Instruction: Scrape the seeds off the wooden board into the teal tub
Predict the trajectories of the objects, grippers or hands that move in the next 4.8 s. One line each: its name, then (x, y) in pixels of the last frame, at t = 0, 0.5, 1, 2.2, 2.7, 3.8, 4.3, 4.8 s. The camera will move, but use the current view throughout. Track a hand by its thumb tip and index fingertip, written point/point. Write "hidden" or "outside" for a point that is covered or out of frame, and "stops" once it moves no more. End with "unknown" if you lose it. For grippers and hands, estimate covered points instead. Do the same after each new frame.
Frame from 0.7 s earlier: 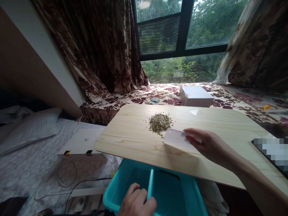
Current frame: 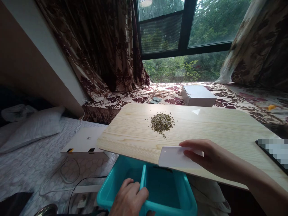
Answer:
translucent white plastic scraper: (177, 157) (177, 133) (176, 132) (177, 137) (178, 140) (172, 135) (170, 137) (172, 139)
left hand: (144, 201)/(144, 200) (150, 201)/(147, 202) (154, 206)/(147, 203) (149, 204)/(148, 203) (147, 206)/(148, 203) (141, 201)/(141, 199) unknown
right hand: (185, 148)/(178, 147) (185, 130)/(181, 127) (185, 130)/(180, 127) (185, 133)/(179, 131) (188, 136)/(181, 134) (182, 133)/(176, 131) (179, 133)/(173, 131) (181, 136)/(175, 135)

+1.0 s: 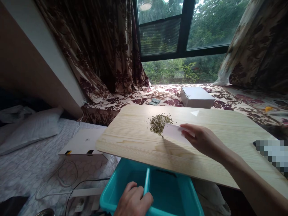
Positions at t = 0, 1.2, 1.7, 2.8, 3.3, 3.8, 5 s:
translucent white plastic scraper: (175, 133) (176, 139) (177, 142) (171, 137) (170, 138) (171, 141) (172, 131)
teal plastic tub: (150, 190) (149, 191) (149, 191) (142, 188) (143, 187) (144, 186) hidden
left hand: (154, 210)/(146, 206) (148, 207)/(147, 206) (146, 209)/(147, 206) (140, 204)/(140, 202) unknown
right hand: (184, 131)/(179, 129) (184, 135)/(178, 133) (186, 138)/(180, 136) (181, 134)/(175, 132) (178, 135)/(172, 133) (180, 138)/(174, 136) (180, 128)/(175, 126)

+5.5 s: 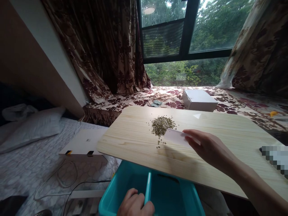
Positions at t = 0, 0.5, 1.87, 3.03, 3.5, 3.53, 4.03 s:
translucent white plastic scraper: (177, 138) (174, 144) (173, 146) (173, 147) (178, 146) (178, 146) (172, 166)
right hand: (188, 136)/(181, 133) (184, 141)/(176, 139) (183, 141)/(175, 140) (182, 142)/(175, 141) (188, 143)/(181, 141) (188, 143)/(182, 141) (181, 156)/(173, 154)

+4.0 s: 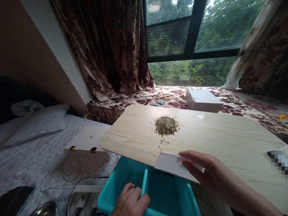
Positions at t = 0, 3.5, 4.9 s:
translucent white plastic scraper: (176, 166) (183, 146) (174, 159)
right hand: (185, 156)/(177, 154) (194, 145)/(186, 142) (184, 155)/(176, 152)

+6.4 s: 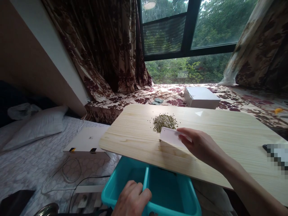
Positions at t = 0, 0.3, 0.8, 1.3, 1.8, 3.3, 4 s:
translucent white plastic scraper: (173, 137) (173, 138) (173, 139) (172, 146) (170, 155) (170, 146) (174, 138)
right hand: (183, 135)/(176, 133) (183, 136)/(176, 134) (182, 137)/(174, 135) (182, 142)/(174, 141) (179, 148)/(170, 146) (178, 142)/(171, 140) (184, 136)/(178, 133)

